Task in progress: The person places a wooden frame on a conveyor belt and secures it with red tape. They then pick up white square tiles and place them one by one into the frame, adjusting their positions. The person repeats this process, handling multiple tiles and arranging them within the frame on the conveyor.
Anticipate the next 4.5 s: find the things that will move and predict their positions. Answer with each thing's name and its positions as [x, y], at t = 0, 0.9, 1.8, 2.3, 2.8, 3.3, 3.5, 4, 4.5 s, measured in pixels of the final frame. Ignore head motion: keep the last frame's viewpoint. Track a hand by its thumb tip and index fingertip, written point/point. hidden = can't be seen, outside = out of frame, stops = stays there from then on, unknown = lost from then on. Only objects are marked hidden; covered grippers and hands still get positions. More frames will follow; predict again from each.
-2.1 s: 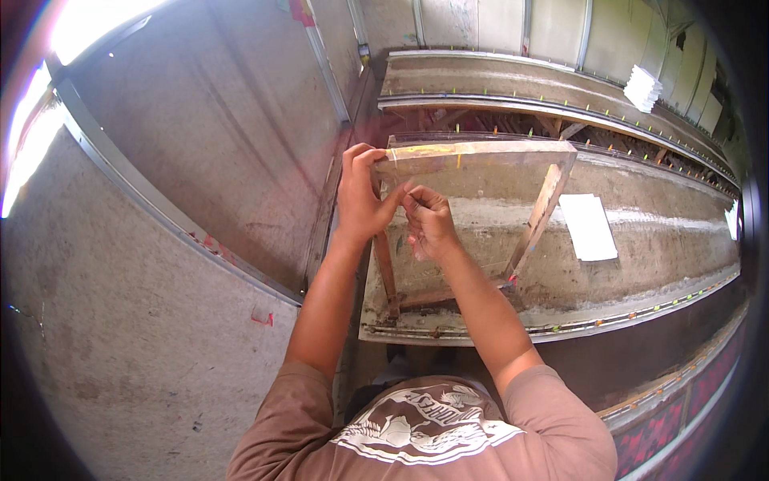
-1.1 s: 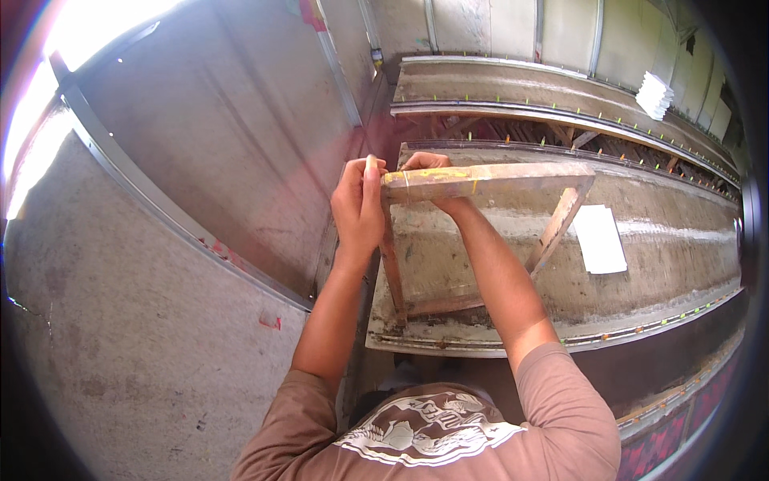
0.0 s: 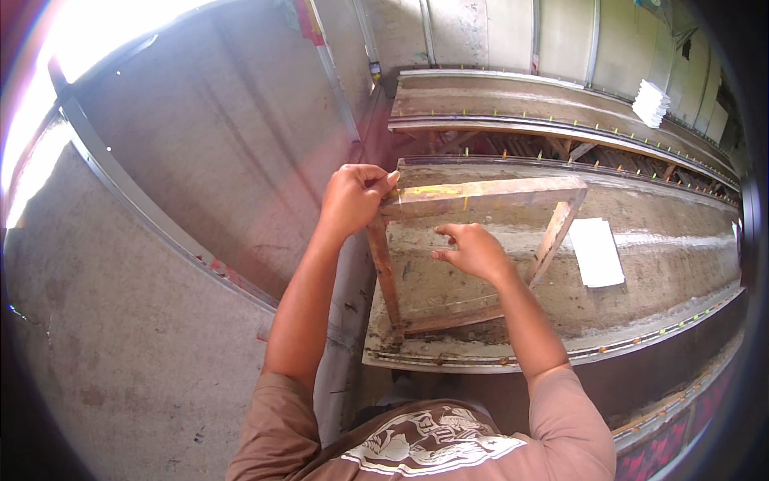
thin pale string: [399, 192] [407, 172] [399, 180] [403, 174] [413, 197] [402, 190] [403, 190] [405, 189] [409, 191]
left hand: [396, 175]/[388, 184] [397, 174]/[393, 174] [398, 180]/[395, 177] [396, 179]/[394, 176] [394, 194]/[397, 179] [368, 171]/[398, 178] [367, 170]/[398, 178] [374, 168]/[398, 173] [374, 169]/[398, 176]
right hand: [439, 247]/[444, 236] [413, 151]/[422, 156] [405, 181]/[401, 169] [414, 171]/[422, 169] [416, 220]/[422, 219] [384, 219]/[385, 217] [409, 180]/[411, 174] [393, 224]/[394, 219] [427, 209]/[430, 211]

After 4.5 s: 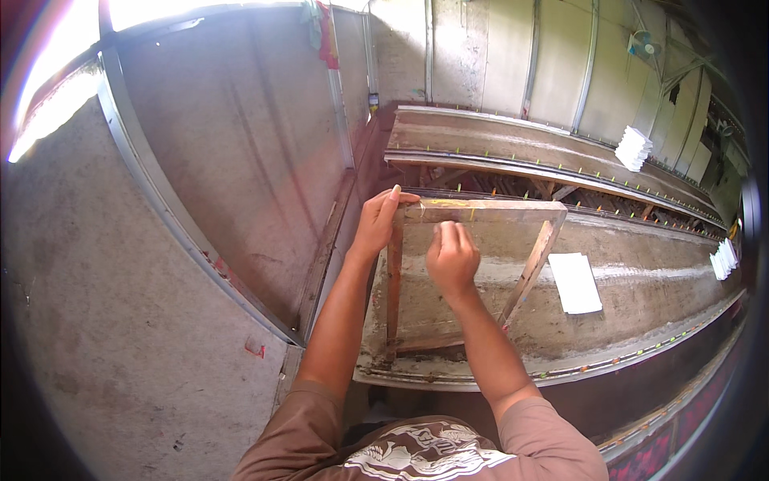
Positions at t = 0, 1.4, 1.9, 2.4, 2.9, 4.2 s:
piece of red tape: hidden hidden hidden [444, 198] [443, 181] [438, 191]
thin pale string: [424, 213] hidden [437, 215] [440, 211] [441, 210] [426, 210]
left hand: [395, 189]/[413, 199] [385, 190]/[403, 199] [421, 215]/[414, 206] stops
right hand: [439, 230]/[441, 232] [406, 212]/[409, 212] [430, 205]/[435, 207] [426, 177]/[433, 184] [440, 181]/[446, 170] [438, 190]/[440, 185]

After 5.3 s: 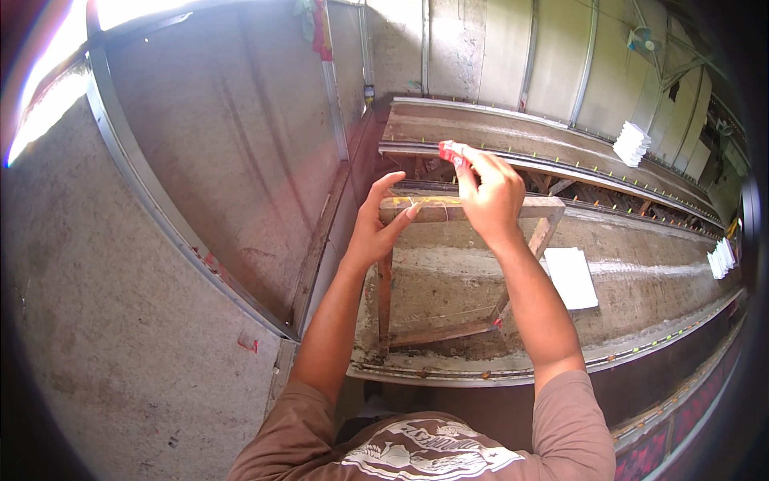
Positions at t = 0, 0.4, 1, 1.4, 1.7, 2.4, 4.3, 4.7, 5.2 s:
wooden frame: [457, 273] [455, 271] [456, 267] [458, 268] [456, 266] [437, 259] [419, 304] stops
piece of red tape: [451, 153] [418, 197] [416, 199] [417, 204] [413, 199] [386, 184] [391, 226] [390, 234] [393, 234]
thin pale string: [428, 204] hidden hidden hidden hidden [412, 188] [406, 230] [405, 239] [406, 239]
left hand: [413, 210]/[398, 175] [415, 210]/[400, 177] [409, 193]/[409, 187] [415, 204]/[412, 193] [411, 201]/[408, 192] [362, 269]/[354, 252] [366, 292]/[359, 283] [364, 308]/[357, 298] [363, 324]/[355, 311]
right hand: [458, 165]/[454, 148] [429, 212]/[429, 197] [424, 219]/[426, 197] [426, 202]/[429, 193] [428, 208]/[433, 188] [501, 279]/[502, 275] [473, 304]/[481, 311] [473, 308]/[482, 314] [471, 320]/[485, 311]

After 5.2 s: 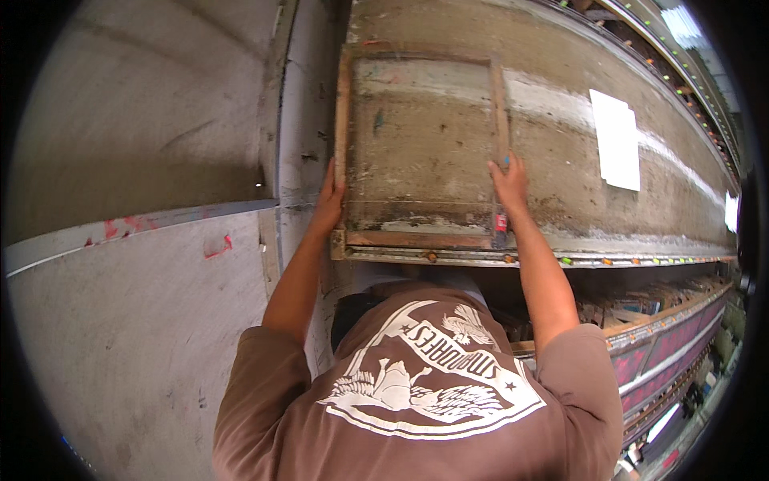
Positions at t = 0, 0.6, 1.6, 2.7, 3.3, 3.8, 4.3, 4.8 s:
white rectangular tile: [616, 141] [616, 141] [613, 147] [522, 121] [430, 105] [419, 130] [418, 145] [417, 146]
left hand: [346, 180]/[333, 159] [351, 184]/[332, 163] [392, 146]/[368, 127] [455, 111]/[437, 88] [369, 105]/[360, 95] [377, 147]/[364, 130] [364, 158]/[355, 131] unknown
right hand: [492, 163]/[510, 152] [491, 169]/[509, 152] [592, 174]/[589, 186] [590, 140]/[587, 132] [518, 76]/[516, 70] [461, 123]/[479, 104] [454, 135]/[468, 117] [451, 138]/[466, 120]

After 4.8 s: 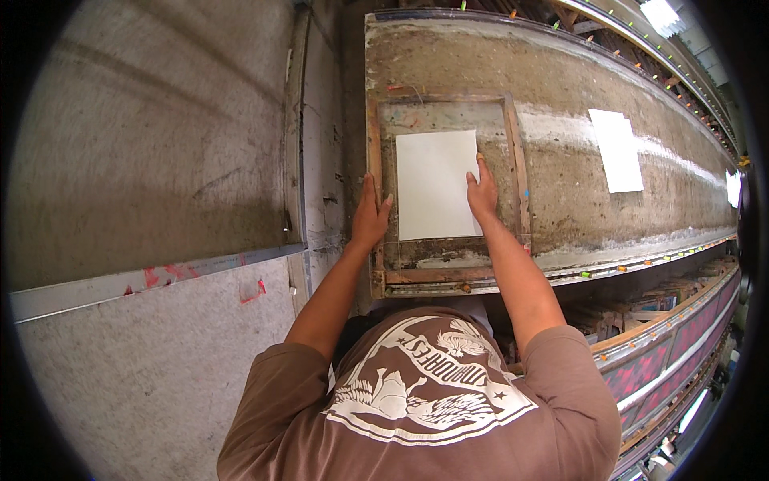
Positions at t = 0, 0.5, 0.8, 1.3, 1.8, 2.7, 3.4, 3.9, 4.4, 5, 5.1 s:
right hand: [469, 174]/[481, 155] [467, 176]/[479, 157] [467, 176]/[480, 157] [464, 179]/[477, 161] [465, 180]/[477, 162] [447, 189]/[457, 165] [441, 165]/[452, 138] [402, 147]/[405, 153] [452, 127]/[455, 142] [452, 190]/[454, 202] [453, 199]/[455, 211]

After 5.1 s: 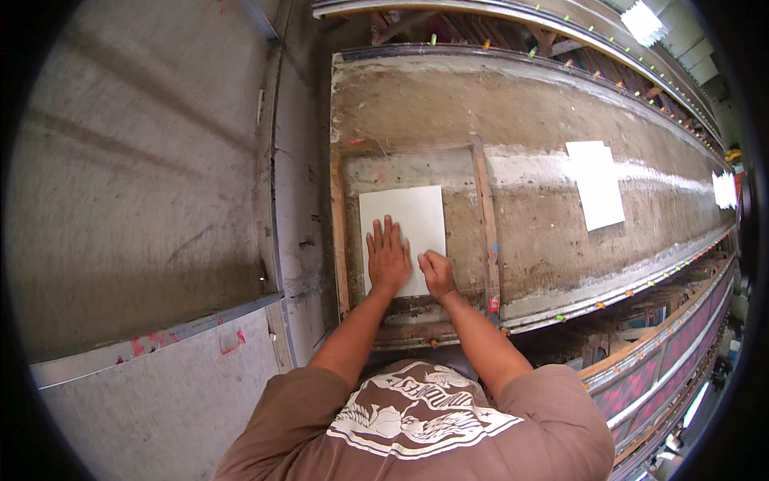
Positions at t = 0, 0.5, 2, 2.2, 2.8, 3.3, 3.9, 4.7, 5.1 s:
wooden frame: [416, 238] [416, 238] [417, 240] [418, 240] [415, 238] [426, 229] [508, 226] [521, 232] [532, 230]
piece of red tape: [356, 141] [356, 141] [358, 143] [356, 142] [356, 139] [402, 127] [464, 115] [492, 132] [504, 140]
thin pale string: [380, 146] [380, 146] [382, 146] [379, 145] [381, 143] [425, 131] [481, 117] [505, 135] [516, 143]
left hand: [405, 243]/[394, 222] [408, 249]/[401, 224] [369, 254]/[355, 241] [346, 270]/[331, 268] [348, 268]/[331, 270] [335, 253]/[325, 252] [436, 259]/[422, 266] [460, 262]/[447, 269] [475, 262]/[462, 270]
right hand: [421, 252]/[424, 263] [419, 250]/[424, 257] [482, 239]/[495, 232] [485, 250]/[506, 236] [481, 252]/[499, 230] [506, 235]/[526, 211] [560, 231]/[573, 210] [565, 238]/[576, 220] [575, 239]/[586, 221]

